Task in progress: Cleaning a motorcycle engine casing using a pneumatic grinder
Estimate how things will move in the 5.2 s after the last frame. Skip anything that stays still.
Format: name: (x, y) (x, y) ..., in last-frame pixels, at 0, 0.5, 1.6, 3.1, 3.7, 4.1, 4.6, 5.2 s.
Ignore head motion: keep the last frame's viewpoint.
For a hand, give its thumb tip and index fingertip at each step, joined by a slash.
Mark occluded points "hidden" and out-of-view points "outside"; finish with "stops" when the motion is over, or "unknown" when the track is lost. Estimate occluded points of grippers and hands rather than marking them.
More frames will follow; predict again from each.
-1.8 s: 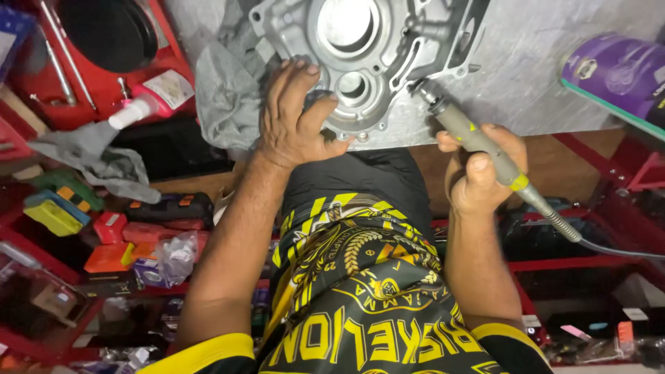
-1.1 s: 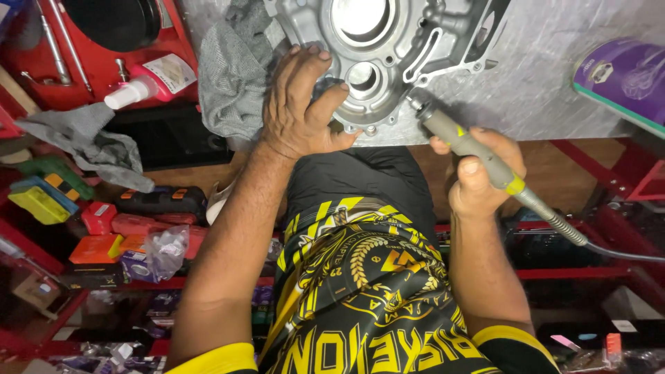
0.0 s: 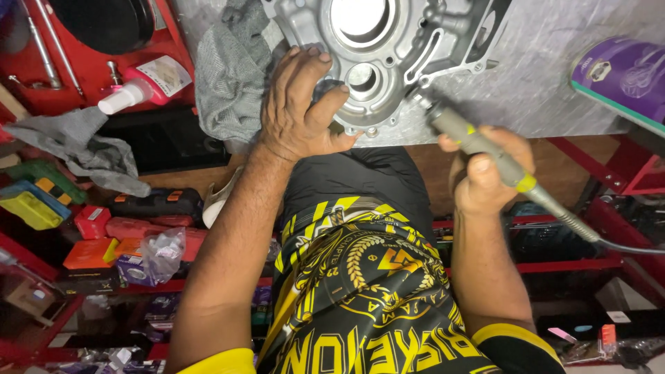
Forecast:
grey and yellow rotary grinder handpiece: (484, 150) (489, 144) (487, 141) (489, 128) (489, 133) (483, 142) (489, 143) (506, 125)
right hand: (480, 161)/(489, 133) (487, 156)/(498, 127) (483, 153)/(496, 126) (479, 137)/(490, 110) (481, 143)/(490, 117) (476, 152)/(483, 125) (482, 151)/(487, 126) (501, 136)/(511, 111)

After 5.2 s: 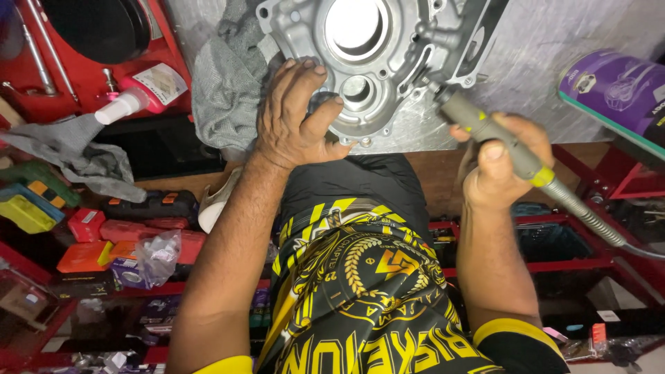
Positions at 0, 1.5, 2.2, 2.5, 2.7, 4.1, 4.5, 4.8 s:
grey and yellow rotary grinder handpiece: (497, 136) (500, 126) (493, 126) (488, 134) (491, 134) (510, 122) stops
left hand: (351, 148)/(337, 101) (350, 150)/(338, 100) (355, 127)/(343, 102) stops
right hand: (491, 147)/(501, 122) (494, 136)/(506, 107) (486, 138)/(497, 112) (483, 142)/(495, 115) (489, 140)/(501, 112) (505, 134)/(516, 105) (511, 134)/(520, 103) (496, 134)/(507, 106)

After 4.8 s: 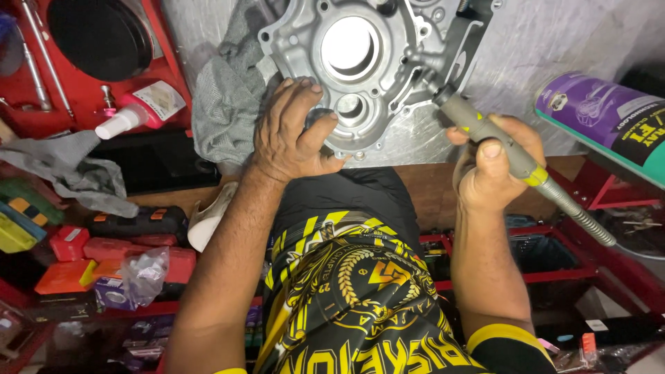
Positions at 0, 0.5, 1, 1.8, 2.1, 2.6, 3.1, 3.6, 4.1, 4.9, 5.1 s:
grey and yellow rotary grinder handpiece: (494, 137) (481, 146) (477, 151) (495, 127) (486, 132) (510, 134) (485, 162) (479, 165) (466, 166) (466, 172) (479, 162)
left hand: (348, 146)/(338, 117) (347, 141)/(338, 118) (348, 145)/(337, 118) (349, 150)/(339, 116) (350, 150)/(339, 117) (345, 163)/(333, 116) (349, 146)/(338, 116) (351, 144)/(337, 116) (352, 143)/(337, 116) (353, 148)/(339, 116) (350, 165)/(332, 120)
right hand: (480, 147)/(489, 122) (467, 156)/(477, 130) (467, 159)/(474, 134) (491, 137)/(497, 113) (475, 139)/(482, 114) (511, 142)/(522, 117) (490, 169)/(503, 146) (476, 171)/(486, 148) (461, 174)/(470, 150) (457, 180)/(464, 159) (470, 172)/(472, 151)

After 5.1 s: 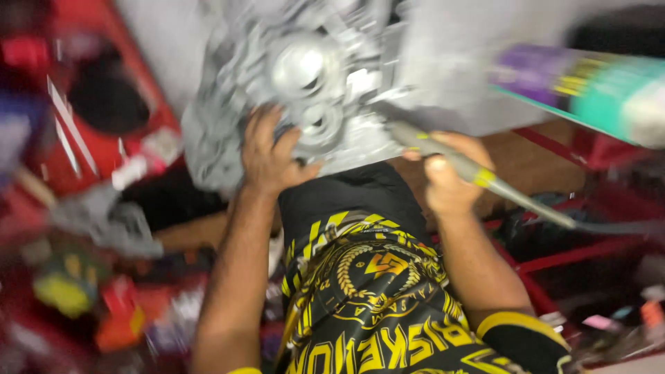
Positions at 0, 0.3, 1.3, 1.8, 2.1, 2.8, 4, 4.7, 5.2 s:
grey and yellow rotary grinder handpiece: (439, 149) (405, 174) outside hidden hidden hidden (435, 132) (459, 121) (443, 128)
lime green and black grinder motor base: hidden outside outside outside outside outside (618, 4) stops
silver aluminium engine casing: (317, 57) (317, 57) (317, 57) (317, 57) (317, 57) (317, 57) (317, 57) (317, 57) (355, 10)
left hand: (321, 166)/(298, 127) (358, 240)/(336, 233) outside/(644, 345) unknown
right hand: (430, 159)/(433, 139) (391, 183)/(396, 158) outside outside outside outside (464, 133)/(449, 117) (446, 114)/(460, 107) (417, 114)/(439, 102)

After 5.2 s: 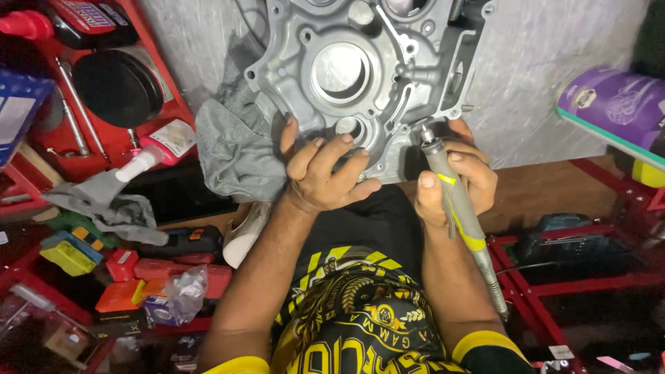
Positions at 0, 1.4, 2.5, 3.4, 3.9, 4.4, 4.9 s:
grey and yellow rotary grinder handpiece: (454, 193) (492, 133) (443, 126) (456, 135) (463, 135) (472, 134) (474, 137)
left hand: (383, 184)/(364, 151) (344, 192)/(329, 178) (336, 201)/(316, 178) stops
right hand: (425, 176)/(451, 163) (450, 111)/(486, 86) (398, 109)/(428, 83) (407, 123)/(437, 98) (415, 126)/(444, 100) (418, 127)/(446, 100) (417, 130)/(440, 102)

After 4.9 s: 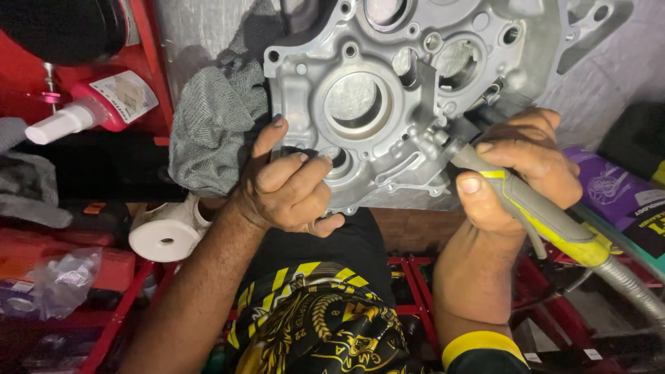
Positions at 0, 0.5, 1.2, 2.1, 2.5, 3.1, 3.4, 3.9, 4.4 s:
grey and yellow rotary grinder handpiece: (523, 197) (529, 192) (526, 193) (520, 203) (515, 207) (532, 224) (487, 241) (488, 240) (479, 245)
left hand: (340, 225)/(315, 189) (341, 225)/(317, 189) (342, 224)/(319, 188) (342, 224)/(318, 188) (341, 222)/(319, 186) (342, 223)/(318, 189) (354, 226)/(324, 186) stops
right hand: (463, 174)/(488, 150) (472, 168)/(498, 144) (472, 170)/(496, 147) (466, 183)/(492, 158) (463, 183)/(486, 161) (494, 205)/(541, 192) (451, 216)/(478, 209) (460, 218)/(484, 207) (448, 224)/(470, 211)

